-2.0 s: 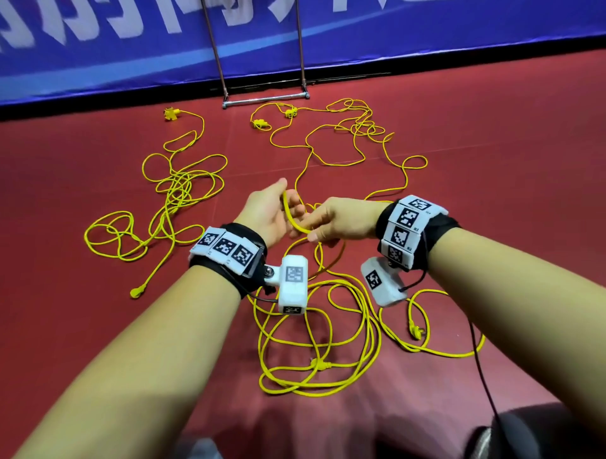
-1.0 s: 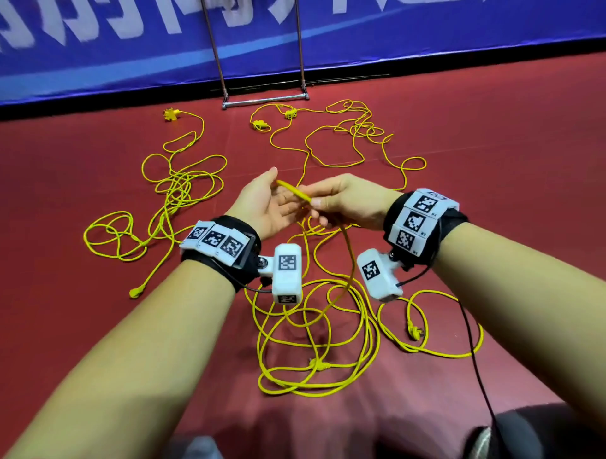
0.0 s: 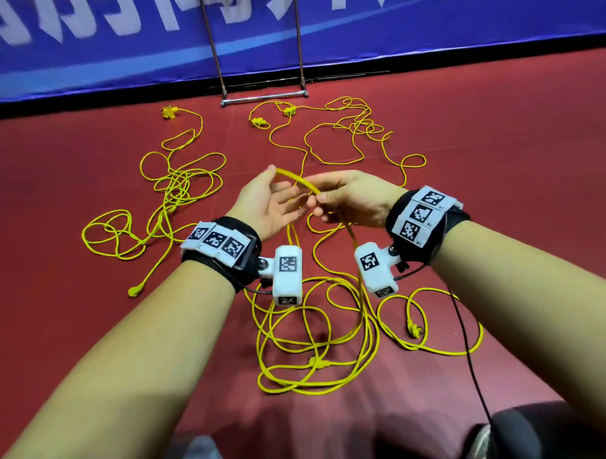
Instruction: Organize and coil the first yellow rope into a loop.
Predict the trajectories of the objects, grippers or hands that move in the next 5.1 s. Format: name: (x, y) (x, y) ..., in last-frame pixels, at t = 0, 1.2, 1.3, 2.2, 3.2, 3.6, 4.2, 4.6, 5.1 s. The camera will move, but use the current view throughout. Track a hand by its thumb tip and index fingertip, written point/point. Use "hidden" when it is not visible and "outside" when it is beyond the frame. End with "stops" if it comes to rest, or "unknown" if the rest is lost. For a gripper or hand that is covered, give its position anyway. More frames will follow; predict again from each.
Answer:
yellow extension cord: (314, 317) (315, 315) (315, 316) (317, 315) (318, 318) (313, 316) (304, 314) (309, 306) (311, 307)
left hand: (276, 168)/(292, 183) (278, 175)/(296, 184) (283, 178)/(292, 186) (271, 195)/(275, 185) (305, 199)/(311, 205) (285, 190)/(291, 191) (307, 201)/(315, 200) (260, 152)/(266, 160) (298, 170)/(308, 170)
right hand: (318, 202)/(299, 188) (316, 228)/(299, 229) (317, 238)/(300, 240) (331, 196)/(326, 201) (325, 190)/(313, 174) (317, 247)/(299, 247) (315, 158)/(304, 151) (293, 181)/(277, 175) (310, 190)/(300, 194)

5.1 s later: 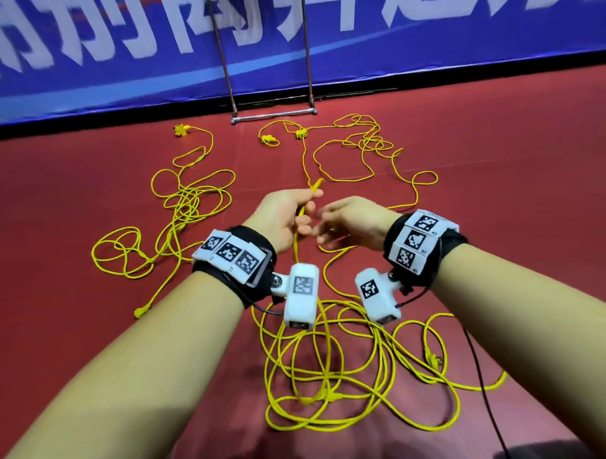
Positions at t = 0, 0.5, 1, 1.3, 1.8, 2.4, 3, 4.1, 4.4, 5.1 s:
yellow extension cord: (326, 343) (333, 341) (330, 344) (330, 346) (331, 346) (331, 349) (334, 349) (333, 350) stops
left hand: (312, 195)/(322, 195) (340, 223)/(344, 225) (294, 205)/(299, 214) (305, 214)/(313, 211) (330, 254)/(352, 254) (284, 205)/(297, 209) (337, 244)/(344, 243) (324, 242)/(341, 238) (296, 220)/(307, 228) (346, 259)/(359, 262)
right hand: (323, 215)/(313, 219) (351, 202)/(347, 196) (318, 244)/(297, 239) (330, 223)/(320, 227) (346, 217)/(336, 209) (332, 258)/(309, 257) (351, 217)/(337, 209) (357, 221)/(344, 209) (340, 268)/(316, 261) (356, 216)/(349, 220)

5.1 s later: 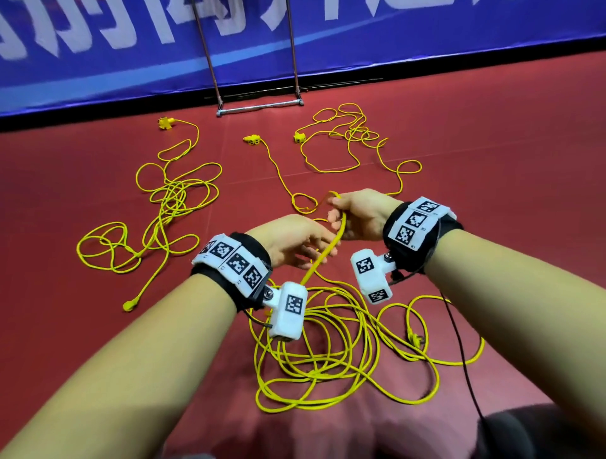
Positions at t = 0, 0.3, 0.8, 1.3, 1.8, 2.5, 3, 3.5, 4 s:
left hand: (325, 243)/(338, 245) (281, 208)/(290, 218) (321, 218)/(332, 223) (324, 242)/(330, 243) (261, 205)/(270, 207) (304, 233)/(318, 228) (283, 213)/(291, 212) (333, 235)/(345, 237) (285, 229)/(295, 227)
right hand: (335, 202)/(329, 206) (308, 245)/(294, 247) (325, 197)/(320, 215) (327, 204)/(322, 203) (301, 243)/(282, 242) (329, 203)/(313, 197) (316, 230)/(302, 230) (333, 199)/(332, 207) (333, 212)/(319, 209)

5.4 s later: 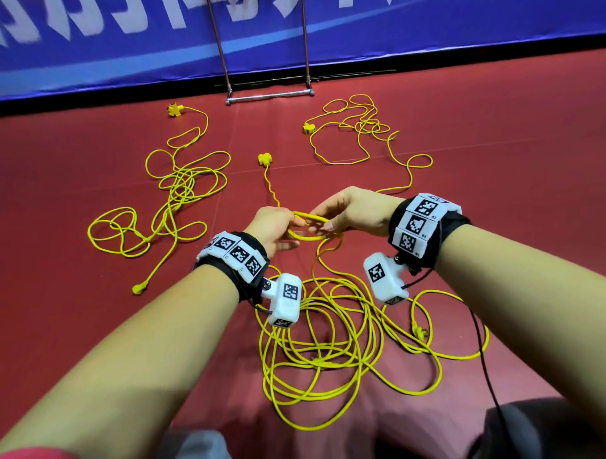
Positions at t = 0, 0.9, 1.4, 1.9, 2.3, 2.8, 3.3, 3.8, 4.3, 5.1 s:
left hand: (297, 227)/(305, 221) (306, 223)/(315, 214) (289, 228)/(297, 234) (320, 233)/(325, 246) (293, 224)/(300, 227) (299, 216)/(307, 224) (320, 220)/(315, 236) (285, 209)/(292, 210) (293, 211)/(300, 216) (305, 213)/(305, 200)
right hand: (329, 230)/(310, 224) (329, 222)/(324, 230) (342, 198)/(327, 197) (326, 231)/(319, 231) (335, 219)/(326, 224) (359, 183)/(345, 179) (324, 224)/(321, 230) (317, 168)/(317, 181) (363, 199)/(341, 187) (328, 231)/(318, 221)

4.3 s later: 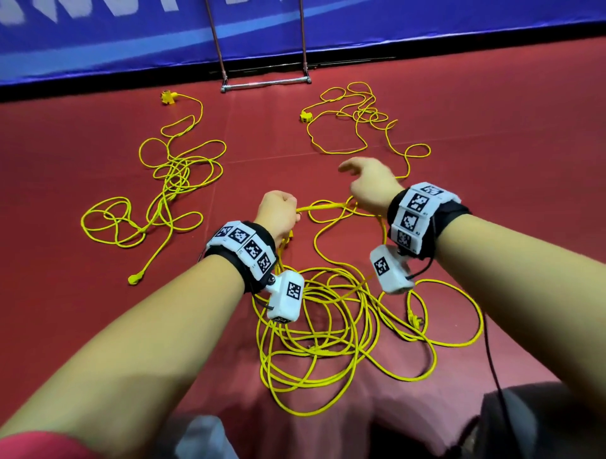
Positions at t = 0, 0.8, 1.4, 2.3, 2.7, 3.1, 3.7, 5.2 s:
left hand: (289, 200)/(296, 204) (301, 201)/(302, 188) (282, 221)/(283, 210) (323, 212)/(328, 203) (305, 223)/(307, 217) (293, 215)/(299, 225) (293, 228)/(315, 215) (301, 199)/(305, 200)
right hand: (360, 187)/(338, 175) (325, 219)/(315, 210) (342, 149)/(325, 142) (324, 195)/(338, 199) (316, 152)/(323, 166) (318, 189)/(317, 193) (315, 187)/(314, 206) (360, 105)/(345, 120)

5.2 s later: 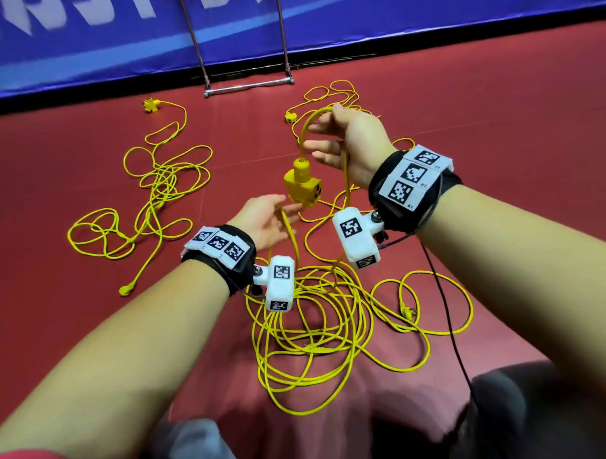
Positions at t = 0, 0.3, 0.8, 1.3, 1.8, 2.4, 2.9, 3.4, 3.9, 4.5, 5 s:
yellow extension cord: (309, 322) (310, 323) (315, 332) (314, 323) (306, 315) (305, 310) (309, 309) (309, 312) stops
left hand: (286, 200)/(290, 201) (306, 233)/(308, 225) (335, 244)/(338, 238) (293, 208)/(305, 202) (237, 144)/(248, 153) (254, 157)/(261, 152) (232, 137)/(226, 129) (184, 106)/(177, 100) (226, 131)/(240, 137) (276, 163)/(281, 173) (236, 171)/(239, 170)
right hand: (336, 105)/(322, 119) (336, 104)/(323, 116) (324, 94)/(310, 106) (315, 103)/(303, 114) (261, 127)/(255, 143) (279, 192)/(282, 199) (315, 210)/(313, 212) (346, 233)/(351, 242) (330, 190)/(326, 198) (297, 188)/(280, 171) (290, 229)/(285, 236)

